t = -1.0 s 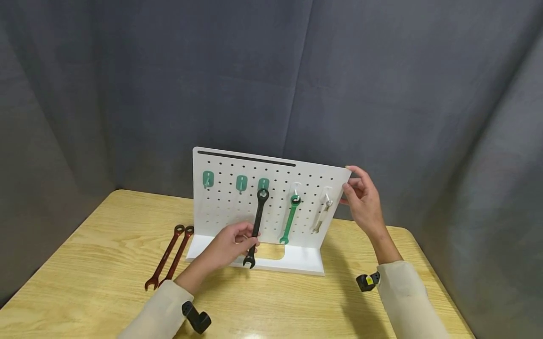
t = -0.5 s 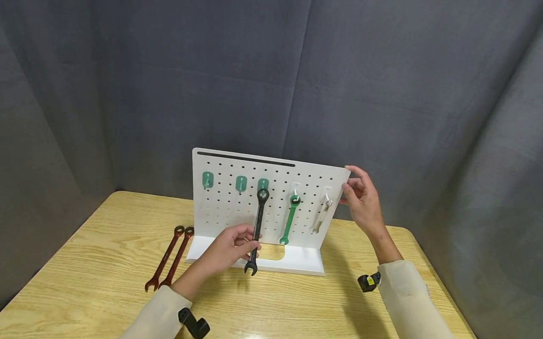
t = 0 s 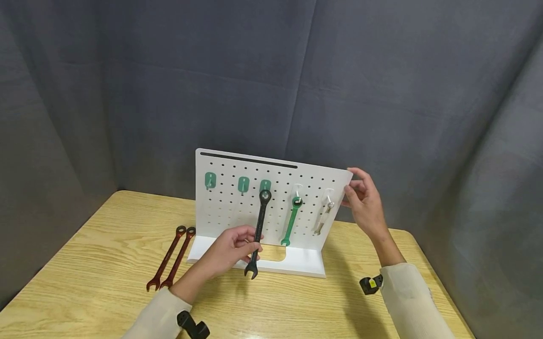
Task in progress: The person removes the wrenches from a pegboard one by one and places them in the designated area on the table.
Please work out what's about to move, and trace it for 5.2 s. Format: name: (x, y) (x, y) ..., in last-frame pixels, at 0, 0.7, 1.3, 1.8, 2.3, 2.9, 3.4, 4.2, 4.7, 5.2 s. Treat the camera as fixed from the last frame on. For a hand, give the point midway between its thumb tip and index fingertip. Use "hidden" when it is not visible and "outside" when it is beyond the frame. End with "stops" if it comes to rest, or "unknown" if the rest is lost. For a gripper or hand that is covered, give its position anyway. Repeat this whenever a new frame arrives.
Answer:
black wrench: (259, 234) (260, 235) (261, 236) (261, 235) (261, 235) (253, 234) (236, 238) (199, 238) (182, 241) (170, 240)
left hand: (263, 240) (265, 242) (266, 241) (267, 239) (266, 238) (258, 239) (241, 242) (207, 241) (192, 241) (180, 238)

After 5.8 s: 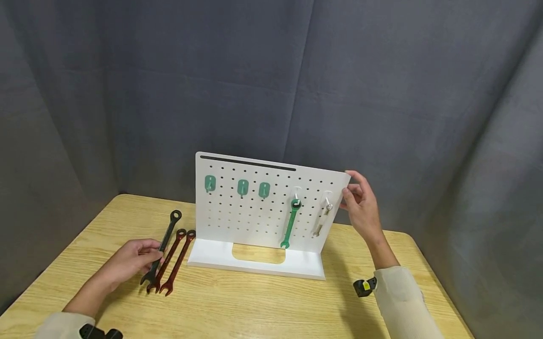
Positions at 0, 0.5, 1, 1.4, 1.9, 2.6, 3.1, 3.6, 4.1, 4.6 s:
left hand: (169, 244) (166, 247) (167, 252) (166, 251) (166, 250) (166, 252) (170, 250) (191, 249) (227, 253) (260, 246)

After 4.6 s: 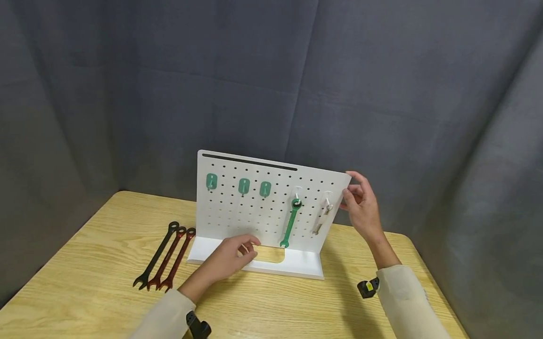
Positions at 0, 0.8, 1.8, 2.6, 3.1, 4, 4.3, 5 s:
green wrench: (290, 224) (290, 224) (292, 226) (292, 231) (293, 234) (295, 236) stops
left hand: (260, 245) (281, 229) (292, 234) (294, 238) (294, 240) (298, 240) (299, 240) (302, 238)

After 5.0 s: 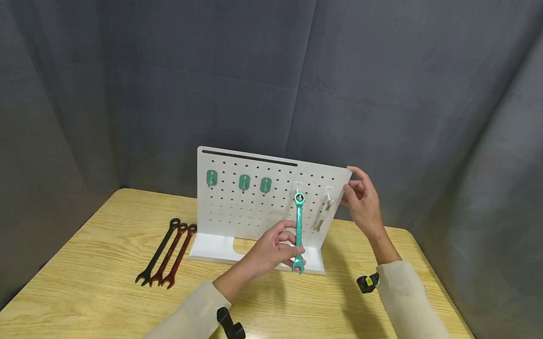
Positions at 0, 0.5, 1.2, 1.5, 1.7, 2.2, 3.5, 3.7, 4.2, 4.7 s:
green wrench: (299, 232) (299, 231) (290, 235) (280, 238) (270, 242) (246, 249) (155, 239) (151, 239) (148, 242) (146, 244)
left hand: (303, 234) (303, 234) (295, 236) (285, 239) (276, 241) (252, 245) (168, 231) (163, 231) (157, 232) (156, 239)

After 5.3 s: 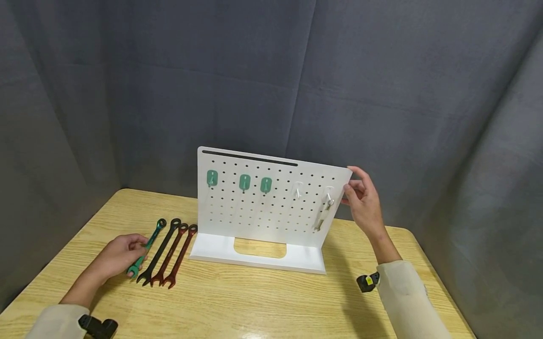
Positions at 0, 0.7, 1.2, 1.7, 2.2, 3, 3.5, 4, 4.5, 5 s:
left hand: (158, 242) (157, 243) (158, 241) (161, 239) (200, 235) (280, 239) (302, 226) (316, 219) (321, 221) (319, 228)

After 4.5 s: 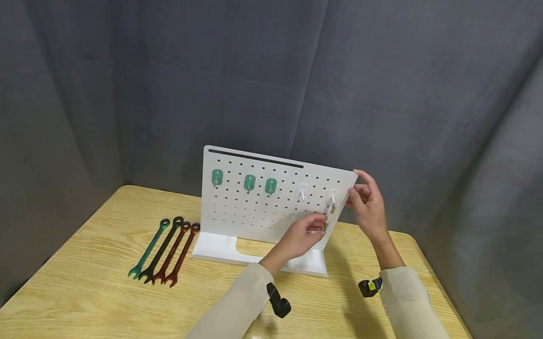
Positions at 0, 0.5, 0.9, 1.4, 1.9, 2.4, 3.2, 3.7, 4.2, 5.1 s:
small silver wrench: (327, 218) (328, 223) (328, 225) (329, 226) (331, 226) (333, 226) (309, 230) (291, 234) (266, 237) (210, 238)
left hand: (324, 224) (322, 230) (321, 233) (323, 234) (326, 234) (329, 234) (305, 240) (287, 243) (265, 245) (214, 243)

